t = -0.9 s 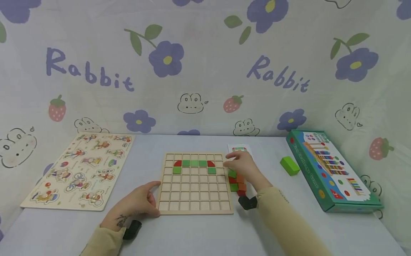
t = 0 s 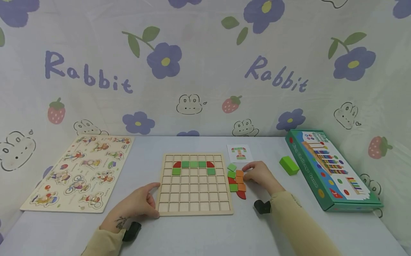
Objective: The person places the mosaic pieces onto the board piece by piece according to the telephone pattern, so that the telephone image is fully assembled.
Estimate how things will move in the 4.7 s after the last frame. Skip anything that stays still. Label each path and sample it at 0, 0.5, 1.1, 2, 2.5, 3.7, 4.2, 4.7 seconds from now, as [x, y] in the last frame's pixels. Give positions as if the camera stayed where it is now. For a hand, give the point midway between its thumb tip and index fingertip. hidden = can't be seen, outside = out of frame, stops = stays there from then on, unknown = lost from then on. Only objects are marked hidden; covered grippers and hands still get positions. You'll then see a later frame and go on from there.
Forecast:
orange square tile: [240, 173] [242, 168] [206, 162] [193, 171] stops
orange square tile: [241, 187] [241, 187] [241, 187] [241, 187] [241, 187] [241, 187] [242, 187] [237, 176]
right hand: [243, 170] [245, 166] [212, 161] [202, 168] [204, 161] [245, 183] [245, 182] [240, 173]

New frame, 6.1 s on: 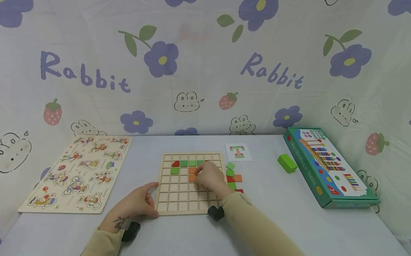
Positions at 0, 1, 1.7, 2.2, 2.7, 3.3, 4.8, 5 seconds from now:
orange square tile: [238, 178] [238, 178] [238, 178] [221, 174] [196, 184] [193, 186] stops
right hand: [201, 172] [241, 171] [240, 174] [225, 170] [202, 179] [200, 181] [242, 183] [241, 187]

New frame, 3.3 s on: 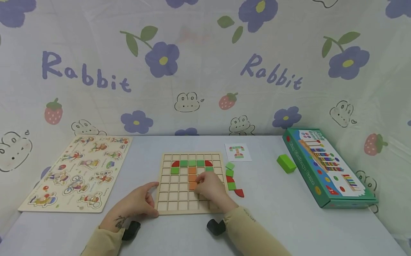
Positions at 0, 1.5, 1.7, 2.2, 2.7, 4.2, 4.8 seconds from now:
red quarter-circle tile: [240, 193] [239, 192] [238, 191] [238, 191] [242, 183] [201, 186] [202, 186]
right hand: [199, 181] [241, 183] [241, 187] [241, 187] [244, 180] [207, 179] [209, 175]

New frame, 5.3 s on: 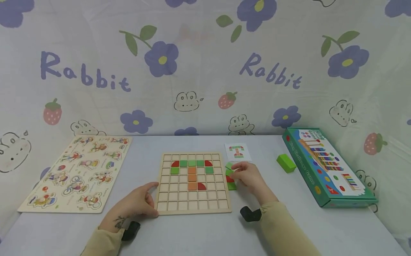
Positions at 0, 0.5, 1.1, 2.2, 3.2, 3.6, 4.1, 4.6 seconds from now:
red quarter-circle tile: [230, 179] [229, 179] [228, 173] [183, 186] stops
right hand: [231, 168] [232, 176] [230, 171] [187, 179] [191, 174] [218, 165] [235, 178] [234, 183]

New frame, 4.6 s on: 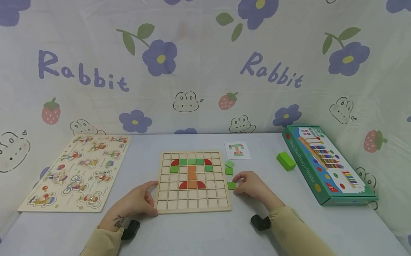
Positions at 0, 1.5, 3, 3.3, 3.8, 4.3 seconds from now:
green square tile: [232, 186] [203, 193] stops
green square tile: [229, 171] [229, 171] [229, 170] [229, 170] [226, 166] [200, 184]
right hand: [234, 181] [210, 187] [234, 167] [233, 168] [230, 165] [207, 180]

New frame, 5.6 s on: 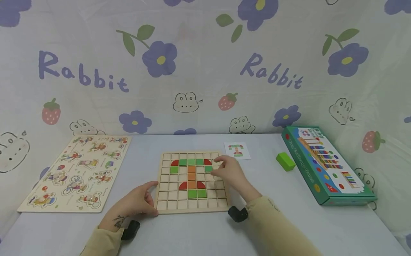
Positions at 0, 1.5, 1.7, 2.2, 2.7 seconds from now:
light green square tile: hidden [215, 162] [202, 169] [185, 193] [182, 194]
right hand: [215, 164] [218, 161] [206, 168] [193, 188] [192, 189]

